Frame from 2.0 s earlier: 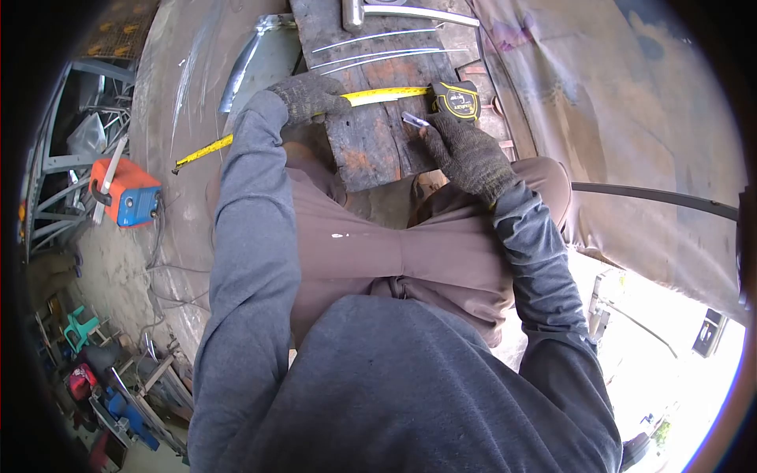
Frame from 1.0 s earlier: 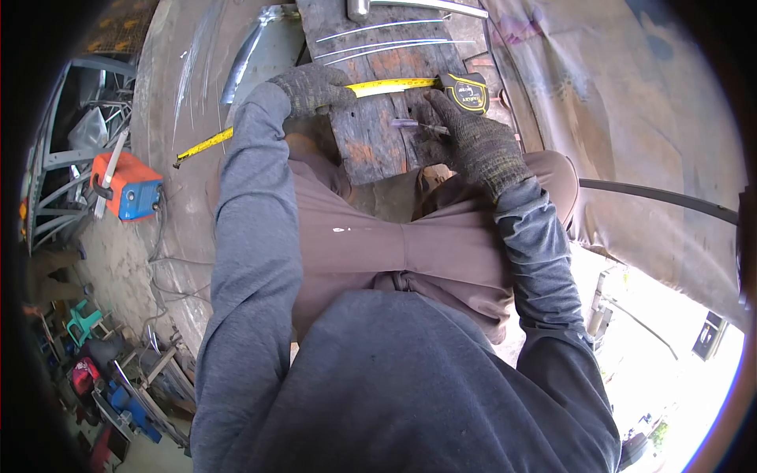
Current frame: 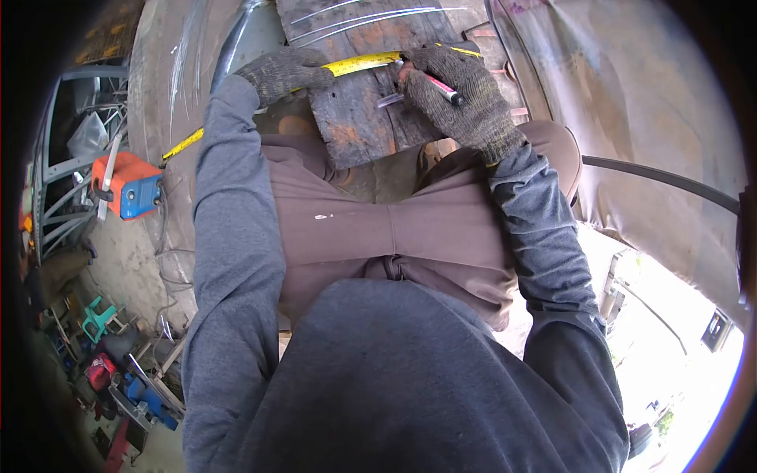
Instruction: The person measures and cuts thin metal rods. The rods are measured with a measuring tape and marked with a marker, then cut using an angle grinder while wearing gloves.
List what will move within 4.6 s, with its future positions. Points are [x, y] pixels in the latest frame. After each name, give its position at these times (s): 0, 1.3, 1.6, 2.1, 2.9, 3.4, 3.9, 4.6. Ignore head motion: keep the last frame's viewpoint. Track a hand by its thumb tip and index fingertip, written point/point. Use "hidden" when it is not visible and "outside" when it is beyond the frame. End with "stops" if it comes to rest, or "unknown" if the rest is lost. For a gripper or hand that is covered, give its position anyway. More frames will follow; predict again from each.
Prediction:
right hand: [400, 91]/[404, 56] [404, 96]/[404, 69] stops

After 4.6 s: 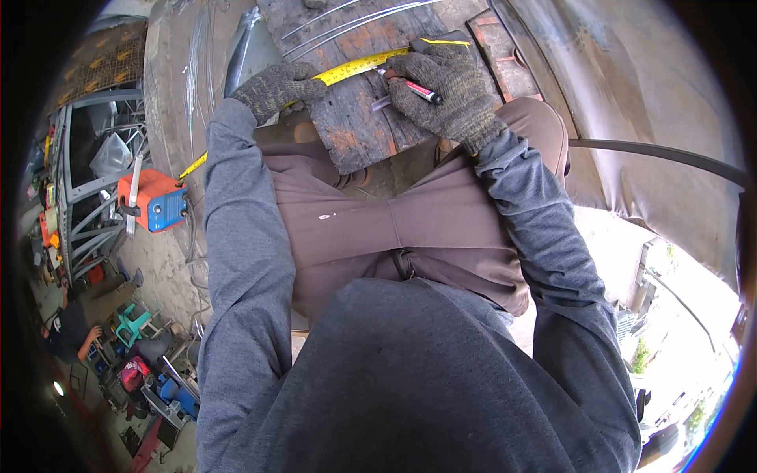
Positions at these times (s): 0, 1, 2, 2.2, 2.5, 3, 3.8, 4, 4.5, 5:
black and yellow tape measure: [445, 48] [447, 56] [444, 64] [441, 65] [437, 65] [442, 69] [431, 67] [432, 66] [434, 72] [430, 80]
red and white marker: [414, 88] [383, 109] [443, 57] [445, 56] [442, 56] [446, 64] [444, 47] [444, 46] [438, 59] [435, 67]
clear marker cap: [381, 104] hidden hidden hidden hidden hidden hidden hidden [383, 57] [356, 45]
long thin metal rod: [344, 80] hidden [331, 61] [336, 41] [342, 55] [362, 42] stops
left hand: [324, 88]/[320, 84] [324, 90]/[321, 87] [359, 64]/[355, 49] [367, 43]/[367, 24] [362, 38]/[362, 23] [413, 22]/[411, 7] [364, 90]/[357, 76] [371, 81]/[363, 55] [388, 73]/[389, 48] [337, 48]/[353, 45]
right hand: [391, 97]/[389, 69] [392, 124]/[367, 105] [422, 58]/[428, 35] [422, 59]/[429, 36] [418, 59]/[426, 34] [429, 69]/[433, 35] [427, 51]/[434, 24] [418, 48]/[433, 19] [405, 65]/[420, 36] [446, 46]/[417, 55]

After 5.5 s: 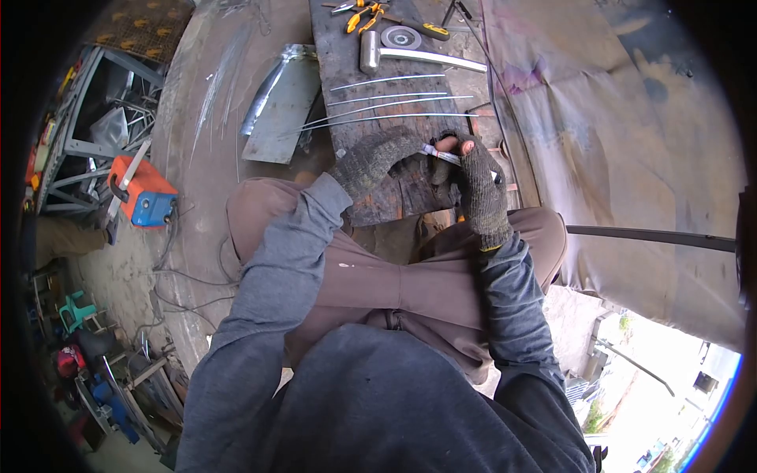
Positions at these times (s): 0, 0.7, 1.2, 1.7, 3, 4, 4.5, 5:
black and yellow tape measure: [447, 166] [447, 166] [447, 166] [447, 166] [391, 33] [396, 37] stops
red and white marker: [464, 164] [428, 181] [415, 142] [413, 26] [407, 31] stops
clear marker cap: [428, 150] [407, 166] [389, 126] [388, 17] hidden hidden hidden hidden
yellow angle grinder: hidden hidden hidden hidden hidden [471, 234] [475, 219] [533, 214]
left hand: [408, 153]/[419, 143] [426, 187]/[425, 169] [409, 144]/[398, 105] [401, 142]/[398, 129] [401, 152]/[399, 134] [426, 153]/[427, 126] [417, 153]/[424, 125] [420, 156]/[418, 122]
right hand: [462, 143]/[439, 149] [448, 141]/[430, 156] [432, 144]/[427, 137] [412, 22]/[415, 15] [372, 29]/[390, 27] [485, 258]/[489, 254] [467, 230]/[468, 238] [528, 220]/[529, 218]

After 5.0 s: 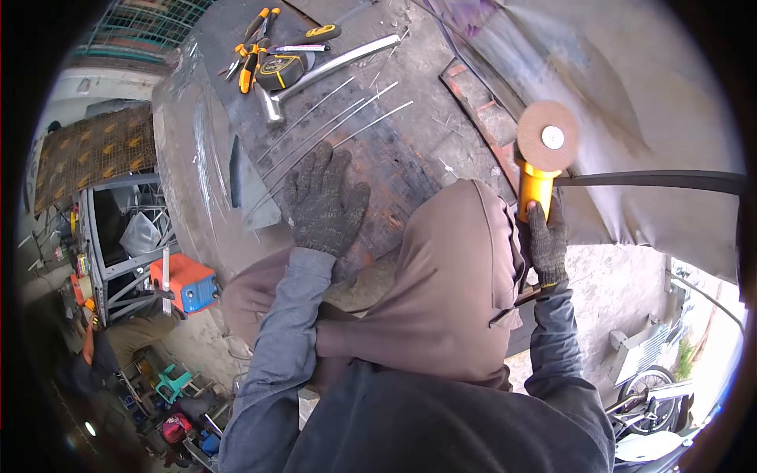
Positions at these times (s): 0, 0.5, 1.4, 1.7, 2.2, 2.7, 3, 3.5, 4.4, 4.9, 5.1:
yellow angle grinder: [538, 187] [600, 215] [667, 282] [663, 281] [564, 189] [489, 132] [478, 134] [476, 133] [479, 145] [472, 128] [474, 134]
left hand: [362, 189]/[342, 155] [357, 187]/[337, 154] [537, 317]/[559, 275] [543, 334]/[566, 278] [375, 120]/[369, 106] [386, 118]/[379, 109] stops
right hand: [530, 201]/[534, 194] [579, 213]/[599, 191] [670, 326]/[679, 239] [672, 286]/[664, 237] [531, 197]/[556, 174] [465, 153]/[491, 126] [452, 153]/[481, 128] [451, 152]/[481, 131] [456, 163]/[483, 136] [446, 145]/[478, 124] [449, 151]/[481, 130]

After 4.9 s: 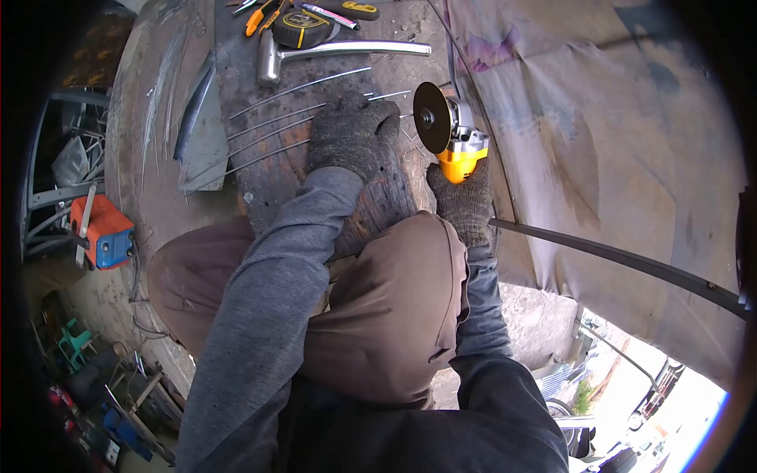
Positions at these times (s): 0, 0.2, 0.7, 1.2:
yellow angle grinder: [458, 160] [457, 165] [457, 175] [457, 172]
right hand: [431, 168]/[466, 159] [432, 174]/[466, 164] [433, 184]/[464, 175] [431, 181]/[464, 171]

